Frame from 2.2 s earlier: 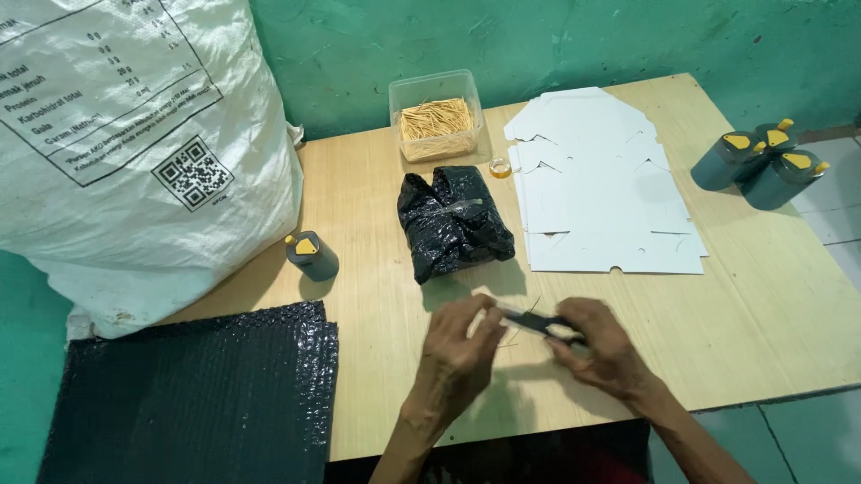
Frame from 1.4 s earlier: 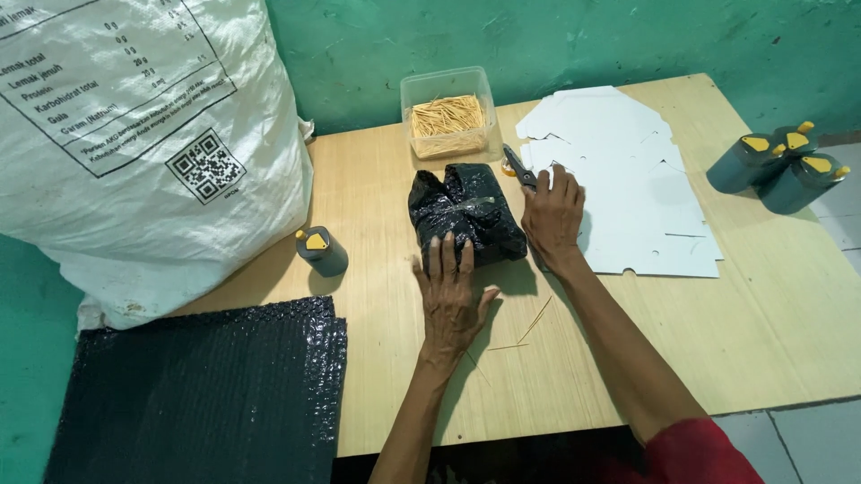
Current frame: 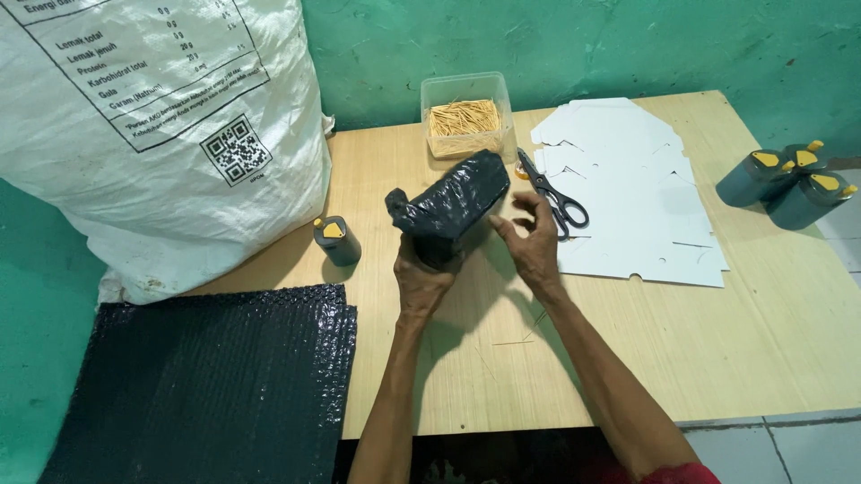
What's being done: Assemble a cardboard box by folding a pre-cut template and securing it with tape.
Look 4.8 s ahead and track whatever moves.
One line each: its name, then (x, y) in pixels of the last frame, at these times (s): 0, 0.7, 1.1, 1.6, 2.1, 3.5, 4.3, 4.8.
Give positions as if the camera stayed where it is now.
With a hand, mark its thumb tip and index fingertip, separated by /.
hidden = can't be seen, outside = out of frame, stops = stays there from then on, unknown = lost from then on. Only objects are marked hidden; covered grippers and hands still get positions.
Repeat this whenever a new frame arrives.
black bubble-wrapped package: (451, 206) (469, 230) (469, 233) (469, 237) (469, 237) (405, 152) (361, 144) (354, 131)
left hand: (466, 252)/(420, 223) (458, 224)/(410, 231) (446, 205)/(421, 215) (456, 209)/(440, 218) (449, 213)/(419, 243) (373, 138)/(359, 174) (334, 149)/(329, 165) (330, 150)/(323, 178)
right hand: (490, 218)/(515, 194) (471, 200)/(484, 230) (497, 190)/(500, 222) (492, 196)/(488, 226) (503, 196)/(505, 230) (434, 121)/(440, 153) (384, 121)/(389, 135) (355, 120)/(376, 117)

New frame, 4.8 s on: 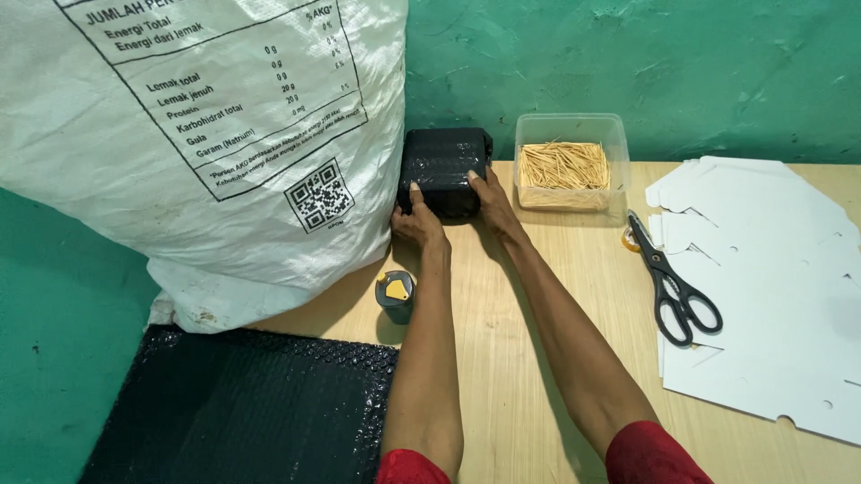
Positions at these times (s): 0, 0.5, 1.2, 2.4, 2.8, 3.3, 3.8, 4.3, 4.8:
left hand: (413, 185)/(400, 210) (417, 193)/(400, 221) (438, 209)/(413, 220) (514, 271)/(513, 259) (527, 312)/(528, 295) (535, 367)/(542, 346) (542, 390)/(546, 353) (558, 383)/(546, 337) (559, 370)/(556, 318)
right hand: (453, 165)/(471, 157) (457, 173)/(467, 178) (471, 168)/(483, 169) (518, 264)/(536, 239) (540, 298)/(549, 271) (541, 345)/(545, 311) (541, 348)/(542, 320) (546, 327)/(544, 307) (560, 327)/(557, 307)

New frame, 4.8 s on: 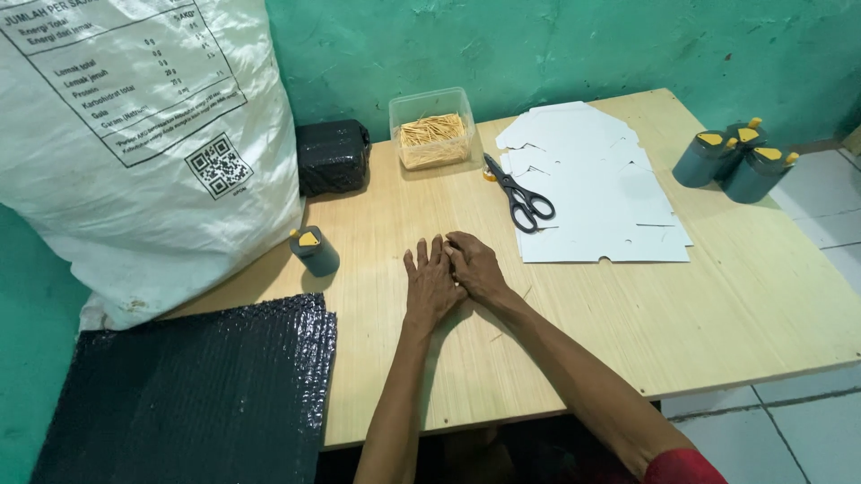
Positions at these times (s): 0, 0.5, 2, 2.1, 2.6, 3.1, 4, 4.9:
left hand: (458, 283)/(449, 245) (466, 287)/(455, 252) (441, 276)/(454, 274) (441, 277)/(454, 274) (445, 276)/(454, 274) (442, 275)/(453, 273) (443, 275)/(453, 272) (448, 266)/(440, 243)
right hand: (448, 246)/(447, 236) (421, 277)/(421, 266) (480, 221)/(507, 197) (488, 217)/(505, 199) (509, 205)/(530, 181) (529, 244)/(556, 204) (542, 234)/(556, 216) (539, 225)/(552, 206)

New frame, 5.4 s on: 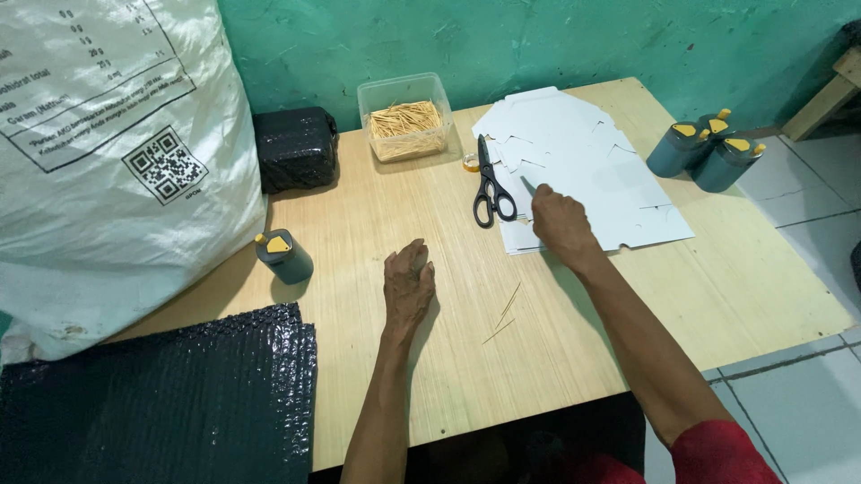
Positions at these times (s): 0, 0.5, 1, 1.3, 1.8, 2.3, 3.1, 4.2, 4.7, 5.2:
white pre-cut cardboard template: (581, 172) (591, 165) (594, 166) (593, 158) (592, 173) (587, 183) (589, 183) (588, 183) (588, 182) (587, 175)
few loose toothpicks: (503, 316) (503, 316) (503, 316) (503, 316) (503, 316) (503, 316) (514, 307) (508, 327) (506, 339) (496, 333)
left hand: (431, 263)/(422, 241) (433, 265)/(426, 246) (436, 265)/(431, 248) (435, 266)/(430, 250) (437, 265)/(432, 252) (466, 258)/(462, 252) (508, 303)/(505, 301) (499, 335)/(497, 324) (495, 335)/(498, 332) (496, 314)/(498, 302)
right hand: (545, 212)/(549, 207) (579, 177)/(577, 186) (590, 187)/(590, 188) (611, 176)/(612, 172) (590, 191)/(593, 190) (577, 202)/(574, 205) (570, 201)/(568, 206) (566, 203)/(564, 208) (566, 203)/(562, 207) (591, 194)/(583, 198)

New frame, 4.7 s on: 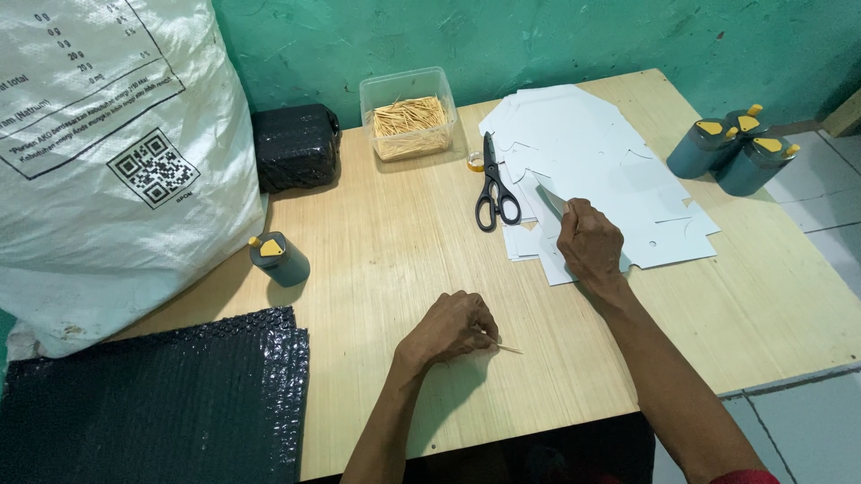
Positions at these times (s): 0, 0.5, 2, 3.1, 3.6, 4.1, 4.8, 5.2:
white pre-cut cardboard template: (596, 184) (595, 177) (565, 158) (490, 209) (426, 192) (418, 231) (442, 286) (439, 311)
few loose toothpicks: (503, 348) (503, 386) stops
left hand: (491, 344)/(494, 341) (492, 323)/(495, 310) (556, 208)/(562, 207) (490, 216)/(408, 183) (444, 234)/(374, 220) (454, 254)/(396, 233) (466, 319)/(418, 275) (446, 337)/(413, 284)
right hand: (571, 207)/(568, 210) (599, 197)/(591, 201) (556, 224)/(578, 178) (540, 251)/(519, 248) (459, 277)/(454, 279) (472, 289)/(475, 332) (459, 290)/(463, 258) (462, 308)/(470, 293)

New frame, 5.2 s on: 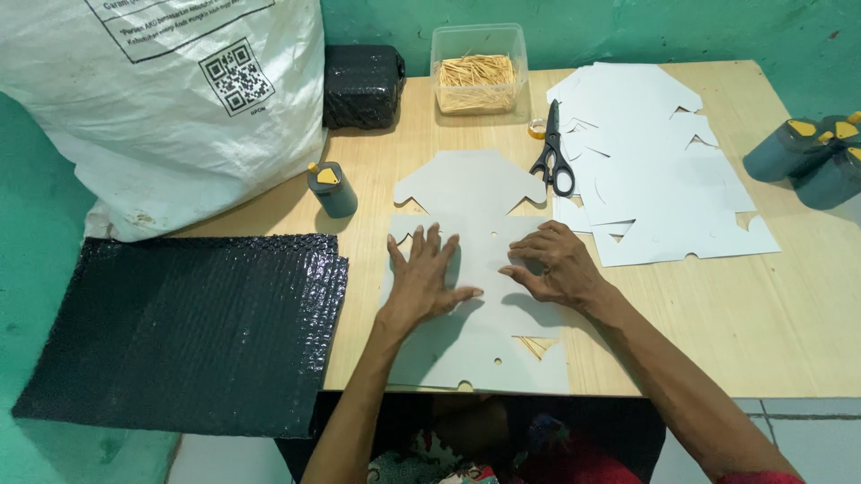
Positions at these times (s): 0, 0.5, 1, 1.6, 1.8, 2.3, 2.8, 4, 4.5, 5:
white pre-cut cardboard template: (475, 269) (465, 270) (465, 270) (462, 261) (460, 256) (462, 250) (483, 266) (473, 261) stops
left hand: (479, 294)/(455, 239) (489, 288)/(453, 229) (501, 402)/(514, 322) (473, 337)/(480, 326) (443, 330)/(449, 324) (497, 337)/(498, 311) (515, 367)/(524, 342) (491, 315)/(496, 268) (503, 335)/(489, 267) (501, 310)/(490, 249)
right hand: (499, 269)/(509, 258) (493, 277)/(493, 255) (518, 250)/(504, 232) (537, 226)/(529, 214) (559, 219)/(549, 207) (486, 344)/(482, 331) (486, 479)/(444, 453) (489, 436)/(432, 365) (478, 355)/(461, 278) (478, 295)/(469, 249)

